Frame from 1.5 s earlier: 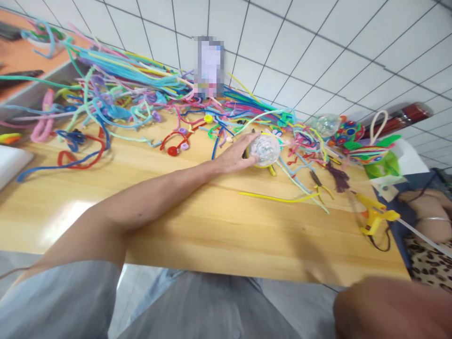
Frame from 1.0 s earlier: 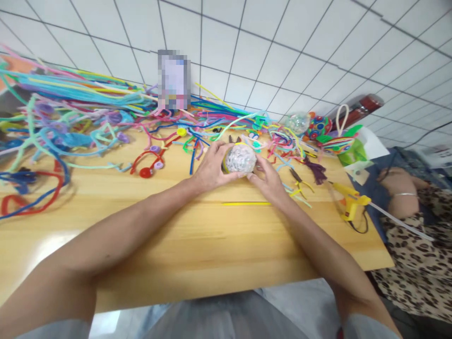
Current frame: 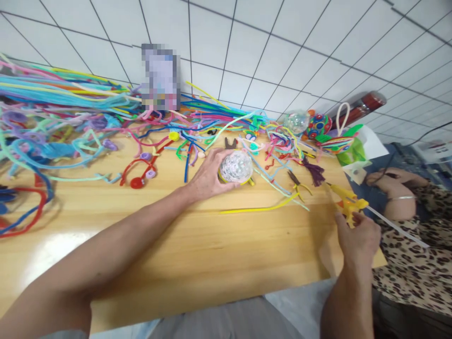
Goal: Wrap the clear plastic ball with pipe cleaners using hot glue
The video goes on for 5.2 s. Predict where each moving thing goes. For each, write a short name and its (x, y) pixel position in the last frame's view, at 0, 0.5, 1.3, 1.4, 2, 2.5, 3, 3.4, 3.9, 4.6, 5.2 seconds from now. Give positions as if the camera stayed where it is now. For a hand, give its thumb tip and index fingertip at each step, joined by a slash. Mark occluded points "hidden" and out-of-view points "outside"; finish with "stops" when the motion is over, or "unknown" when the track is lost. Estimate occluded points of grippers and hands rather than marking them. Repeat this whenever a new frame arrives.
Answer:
clear plastic ball with yellow pipe cleaner trim: (236, 168) (236, 169) (239, 172) (238, 174) (251, 175) (251, 175) (251, 175) (251, 175) (240, 170) (239, 173) (239, 174)
yellow hot glue gun: (350, 203) (340, 190) (321, 166) (319, 166) (321, 180) outside (449, 218) (327, 194) (278, 186) (272, 187) (272, 188)
left hand: (239, 185)/(235, 153) (237, 187)/(235, 154) (239, 190)/(240, 158) (240, 195)/(240, 159) (274, 173)/(273, 169) (305, 162)/(301, 165) (305, 148)/(307, 137) (239, 192)/(238, 145) (241, 189)/(241, 153) (240, 192)/(241, 157) (241, 194)/(240, 160)

